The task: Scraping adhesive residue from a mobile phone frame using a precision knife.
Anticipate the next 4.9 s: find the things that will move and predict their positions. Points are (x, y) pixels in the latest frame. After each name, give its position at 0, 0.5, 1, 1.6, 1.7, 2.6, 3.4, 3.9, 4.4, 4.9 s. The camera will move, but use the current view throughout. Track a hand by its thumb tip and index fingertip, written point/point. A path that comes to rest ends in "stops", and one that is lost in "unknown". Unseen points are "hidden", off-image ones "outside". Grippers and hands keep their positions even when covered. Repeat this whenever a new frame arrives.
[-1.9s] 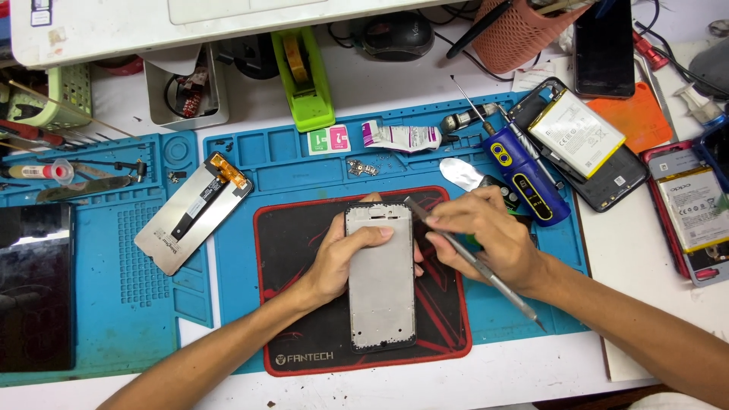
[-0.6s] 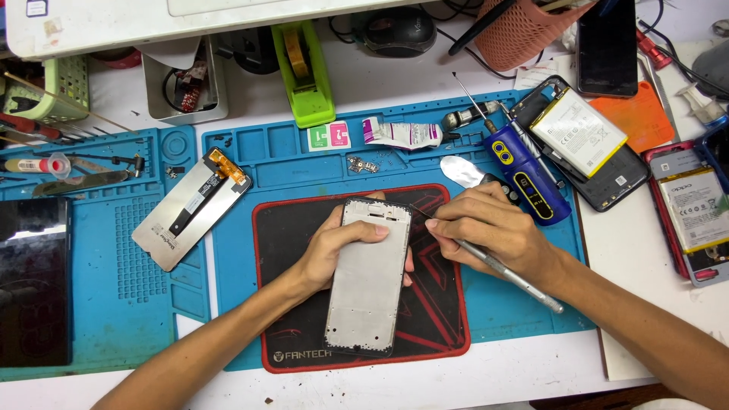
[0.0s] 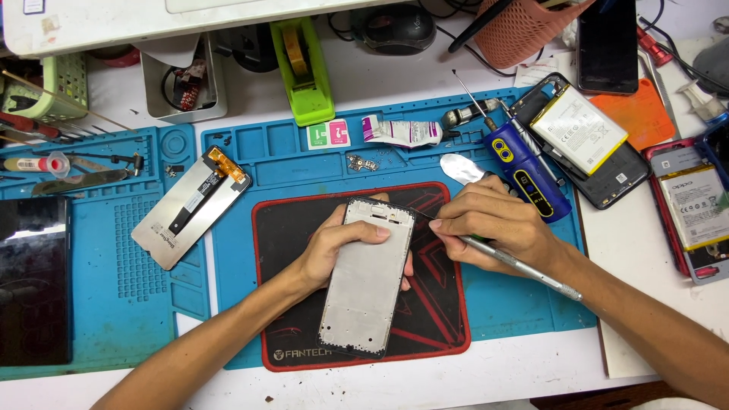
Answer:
silver precision knife: (501, 256) (505, 262) (513, 259) (499, 267) (500, 268) (500, 262) (482, 267) (498, 266) (503, 263) (506, 262)
left hand: (401, 230)/(396, 214) (400, 234)/(398, 215) (403, 237)/(401, 215) (401, 237)/(399, 212) (401, 238)/(399, 213) (400, 240)/(400, 215) (397, 241)/(399, 214) (396, 242)/(400, 215) (393, 244)/(401, 215) (394, 249)/(405, 227)
right hand: (441, 226)/(439, 236) (443, 228)/(446, 239) (443, 221)/(446, 226) (437, 229)/(439, 235) (437, 228)/(439, 236) (440, 231)/(439, 236) (430, 275)/(440, 251) (458, 281)/(454, 249) (445, 244)/(443, 242) (442, 238)/(443, 242)

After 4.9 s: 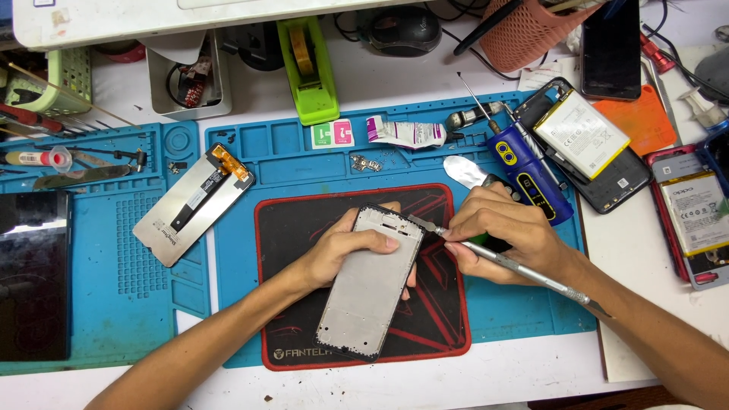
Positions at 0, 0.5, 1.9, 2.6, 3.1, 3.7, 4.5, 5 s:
silver precision knife: (510, 264) (513, 266) (512, 262) (500, 264) (494, 269) (517, 262) (518, 266) (510, 265)
left hand: (399, 249)/(409, 228) (402, 252)/(409, 241) (403, 261)/(401, 255) (399, 244)/(405, 218) (405, 252)/(412, 230) (399, 259)/(400, 257) (404, 260)/(400, 259) (408, 261)/(404, 262)

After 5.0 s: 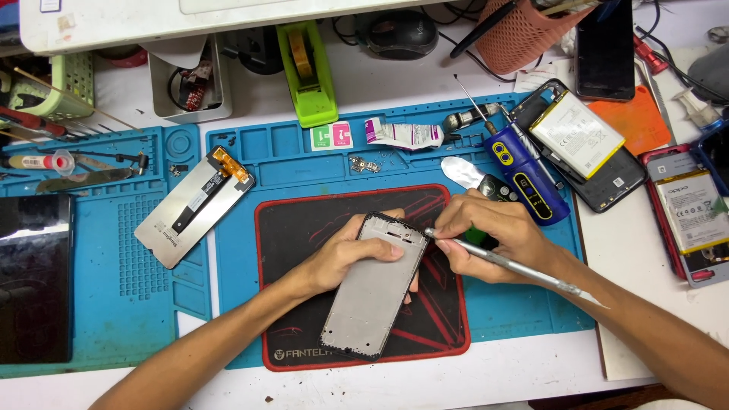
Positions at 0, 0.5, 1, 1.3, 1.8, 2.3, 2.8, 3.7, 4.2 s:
silver precision knife: (508, 264) (486, 238) (479, 282) (482, 280) (484, 278) (482, 280) (485, 280) (481, 286) (477, 284)
left hand: (407, 261)/(404, 262) (417, 271)/(416, 266) (419, 266)/(422, 258) (418, 265)/(423, 254) (419, 265)/(426, 252) (419, 264)/(428, 248) (418, 263)/(427, 246) (414, 267)/(425, 252) (413, 266)/(418, 254)
right hand: (439, 236)/(444, 240) (438, 210)/(425, 209) (434, 246)/(429, 251) (436, 244)/(435, 254) (438, 244)/(437, 252) (436, 243)/(440, 252) (430, 241)/(434, 253) (424, 250)/(433, 259) (424, 248)/(429, 258)

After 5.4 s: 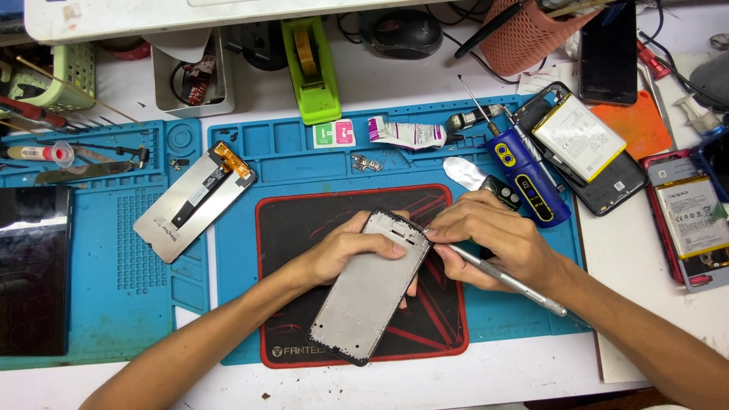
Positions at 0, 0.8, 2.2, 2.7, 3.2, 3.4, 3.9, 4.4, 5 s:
silver precision knife: (494, 271) (489, 268) (488, 267) (483, 271) (469, 274) (470, 273) (471, 270) (481, 260) (482, 263)
left hand: (422, 271)/(428, 253) (421, 272)/(425, 249) (422, 276)/(421, 249) (417, 262)/(415, 235) (415, 257)/(413, 231) (413, 256)/(412, 231) (410, 259)/(409, 234) (397, 257)/(398, 235) (408, 270)/(410, 246)
right hand: (437, 242)/(438, 245) (437, 241)/(434, 247) (431, 239)/(431, 249) (426, 246)/(425, 248) (421, 244)/(417, 249) stops

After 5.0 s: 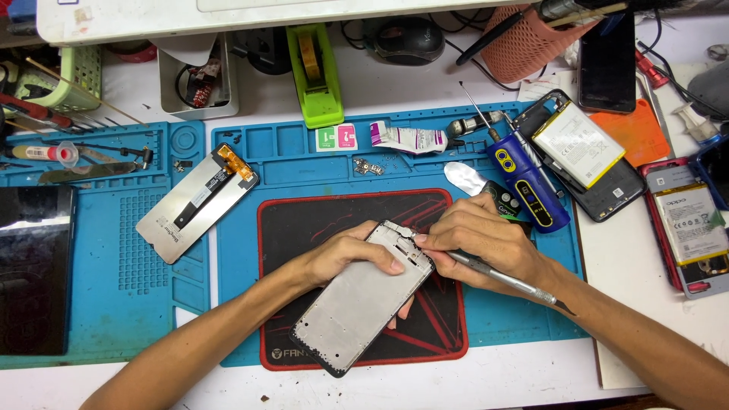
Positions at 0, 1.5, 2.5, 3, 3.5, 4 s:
phone frame with silver plate: (362, 298) (389, 307) (379, 298) (391, 237) (359, 233) (330, 226)
silver precision knife: (485, 269) (458, 260) (485, 243) (540, 222) (506, 226) (485, 258)
left hand: (411, 275)/(413, 251) (414, 272)/(400, 285) (403, 257)/(419, 253) (406, 208)/(439, 271) (402, 234)/(391, 184) (385, 221)/(345, 176)
right hand: (427, 246)/(423, 248) (425, 232)/(427, 230) (448, 205)/(462, 216) (472, 200)/(510, 209) (465, 199)/(466, 209) (444, 227)/(455, 199)

